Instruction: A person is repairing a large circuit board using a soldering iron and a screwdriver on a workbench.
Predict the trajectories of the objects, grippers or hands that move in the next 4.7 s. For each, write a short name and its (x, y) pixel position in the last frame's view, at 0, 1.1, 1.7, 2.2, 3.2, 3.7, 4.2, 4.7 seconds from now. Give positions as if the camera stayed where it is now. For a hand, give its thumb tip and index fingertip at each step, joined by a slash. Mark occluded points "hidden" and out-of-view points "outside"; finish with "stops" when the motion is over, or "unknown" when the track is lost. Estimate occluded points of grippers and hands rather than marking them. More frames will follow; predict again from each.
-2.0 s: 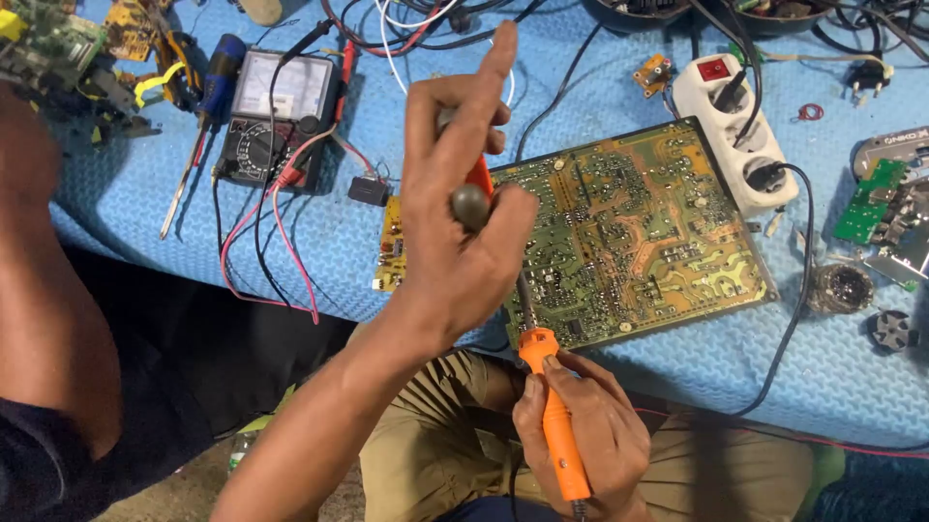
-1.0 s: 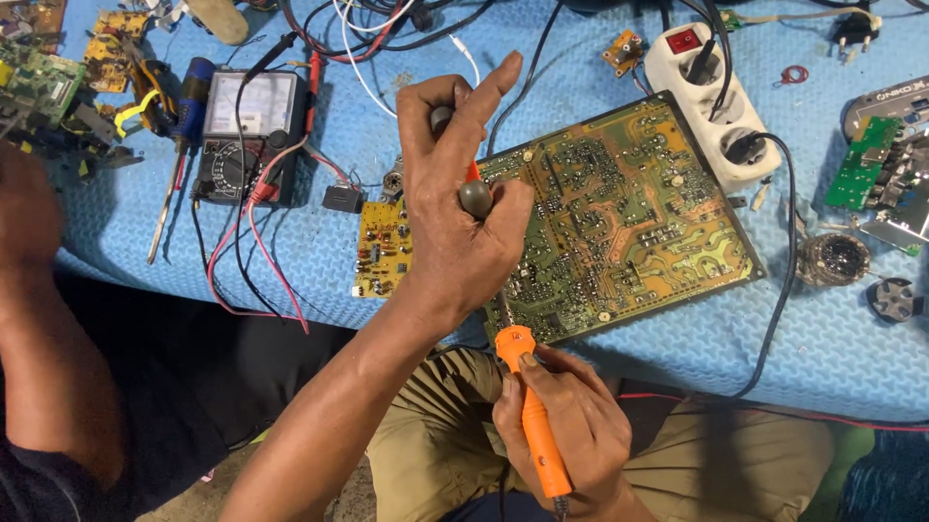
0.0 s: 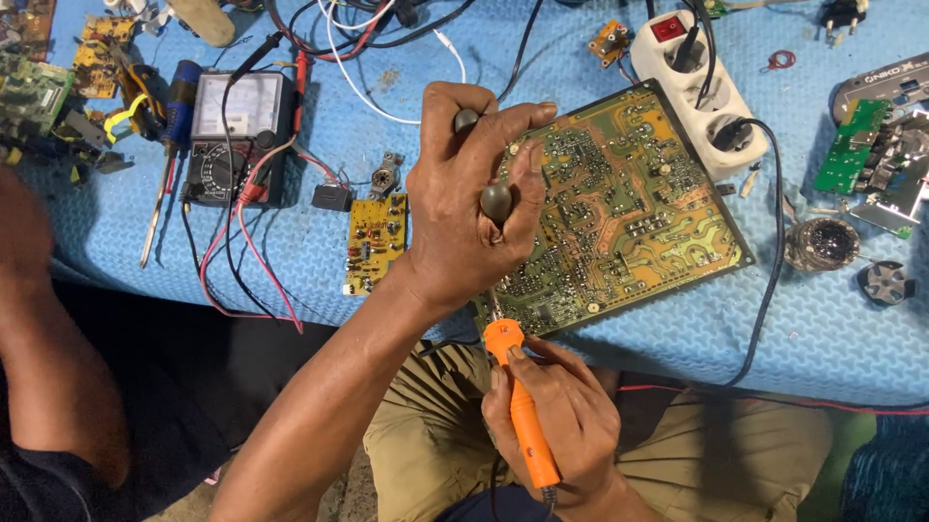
orange soldering iron: (518, 383) (513, 385) (513, 385) (511, 386) (517, 389) (559, 377) (567, 369) (567, 372)
left hand: (532, 149)/(545, 114) (524, 140)/(514, 79) (504, 137)/(504, 79) (513, 151)/(516, 99) (567, 117)/(571, 79) (549, 112)/(557, 73) stops
right hand: (498, 378)/(515, 353) (492, 380)/(510, 360) (493, 383)/(515, 356) (492, 382)/(514, 357) (493, 387)/(515, 363) (540, 371)/(555, 356) (551, 359)/(562, 350) (549, 362)/(559, 357)

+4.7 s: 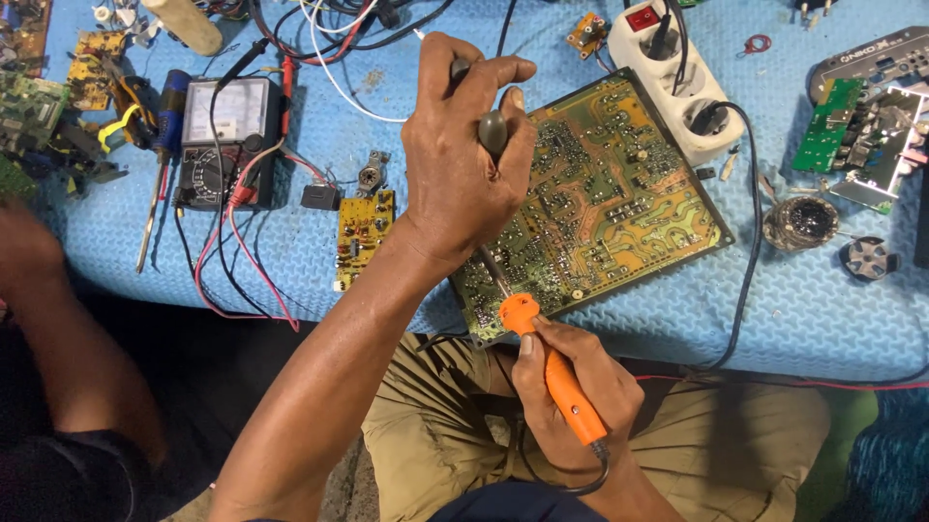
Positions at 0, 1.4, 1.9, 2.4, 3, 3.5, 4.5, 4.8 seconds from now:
orange soldering iron: (547, 352) (545, 356) (541, 360) (541, 355) (544, 354) (548, 353) (555, 351) (533, 382)
left hand: (526, 105)/(529, 67) (489, 87)/(501, 58) (488, 100)/(499, 68) (484, 114)/(494, 75) (484, 119)/(490, 75) (489, 118)/(503, 82) (451, 127)/(472, 92) (481, 113)/(497, 80)
right hand: (530, 343)/(541, 338) (528, 347)/(539, 341) (524, 352)/(535, 344) (523, 348)/(535, 335) (526, 346)/(538, 336) (531, 342)/(542, 332) (538, 346)/(548, 333) (517, 379)/(527, 364)

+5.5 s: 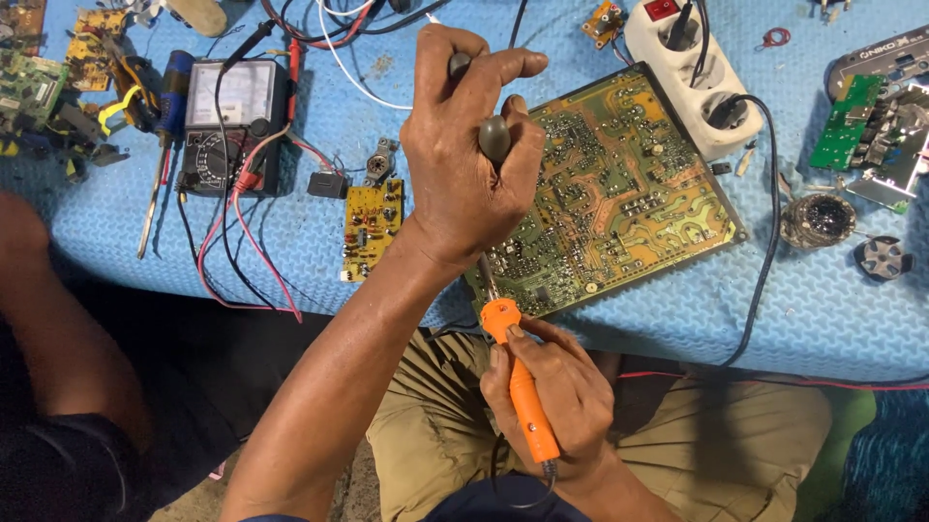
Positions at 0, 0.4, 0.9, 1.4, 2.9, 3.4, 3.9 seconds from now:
orange soldering iron: (517, 361) (520, 361) (528, 364) (587, 390) hidden (844, 372) (838, 364)
left hand: (524, 101)/(535, 64) (530, 98)/(540, 62) (526, 84)/(540, 48) (353, 126)/(385, 87) unknown
right hand: (498, 354)/(512, 338) (500, 352)/(516, 338) (508, 357)/(525, 342) (579, 394)/(589, 380) unknown

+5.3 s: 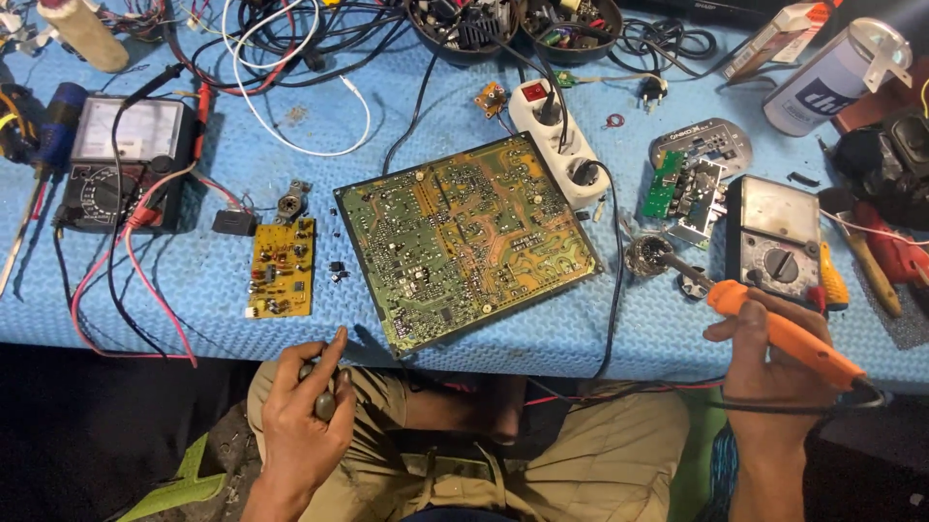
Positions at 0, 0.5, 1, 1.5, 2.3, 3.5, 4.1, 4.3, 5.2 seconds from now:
orange soldering iron: (761, 318) (768, 303) (769, 304) (767, 321) (611, 379) (473, 369) (475, 370) (475, 374) (461, 377)
left hand: (348, 381)/(343, 338) (371, 356)/(357, 316) (358, 363)/(353, 318) (363, 346)/(357, 314) (389, 352)/(368, 309) stops
right hand: (754, 307)/(756, 301) (762, 287)/(731, 327) (762, 288)/(741, 315) (763, 300)/(736, 316) (604, 392)/(609, 365) (461, 363)/(476, 346) (468, 366)/(480, 347) (466, 370)/(478, 352) (450, 368)/(461, 353)

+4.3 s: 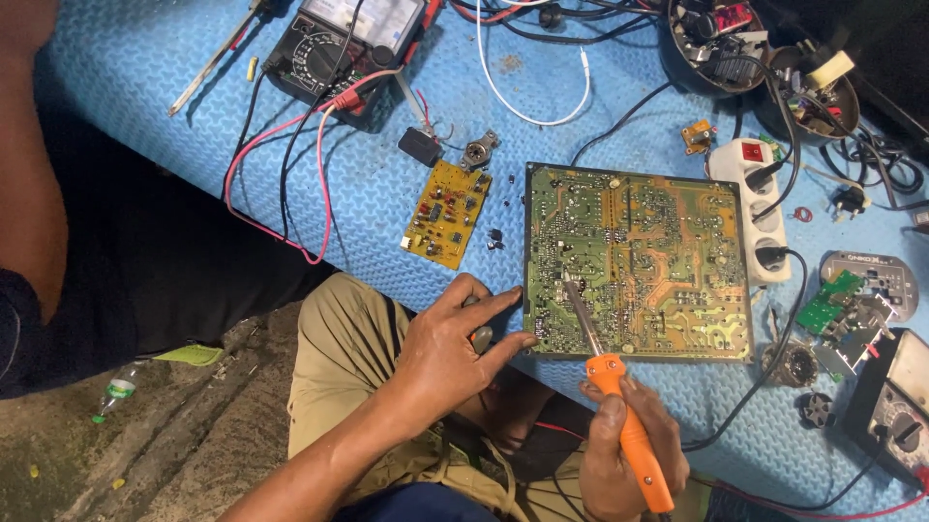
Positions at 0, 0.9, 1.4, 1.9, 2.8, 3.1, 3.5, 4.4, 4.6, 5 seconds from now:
orange soldering iron: (621, 409) (619, 410) (619, 409) (617, 411) outside outside (926, 491) (708, 476) (626, 440) (596, 415)
right hand: (617, 402)/(628, 388) (618, 398)/(621, 384) (619, 397)/(621, 383) (616, 400)/(618, 386) outside/(914, 505) outside/(896, 486) outside/(874, 464) (710, 451)/(681, 421) (620, 439)/(637, 417) (591, 400)/(603, 390)

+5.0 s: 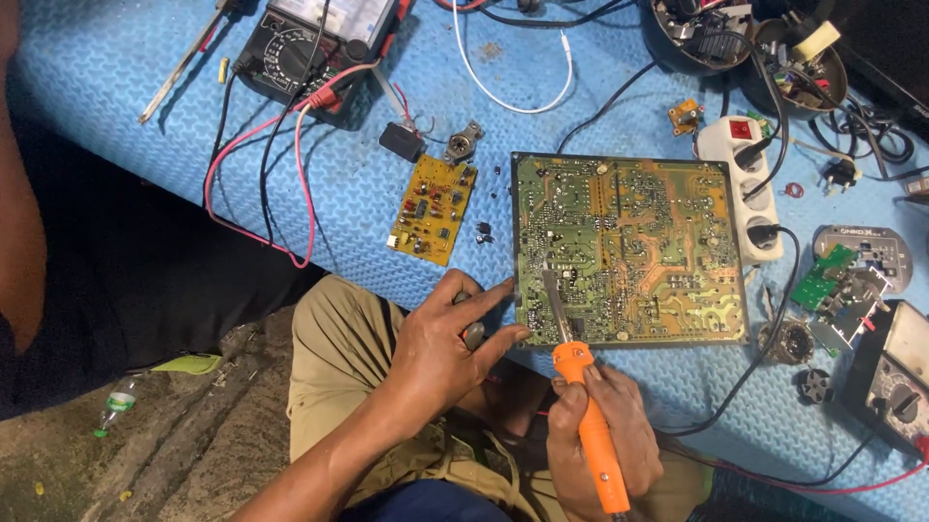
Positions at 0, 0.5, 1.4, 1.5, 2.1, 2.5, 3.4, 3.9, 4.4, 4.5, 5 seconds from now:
orange soldering iron: (586, 405) (582, 403) (587, 410) (586, 406) (599, 403) (605, 401) (603, 406) (573, 402) (625, 409) (627, 407) (627, 397)
right hand: (581, 389)/(593, 378) (577, 387)/(587, 380) (581, 396)/(590, 390) (580, 393)/(590, 384) (592, 392)/(599, 382) (600, 386)/(606, 377) (599, 393)/(605, 382) (568, 388)/(578, 385) (619, 397)/(626, 382) (622, 393)/(628, 378) (625, 383)/(628, 377)

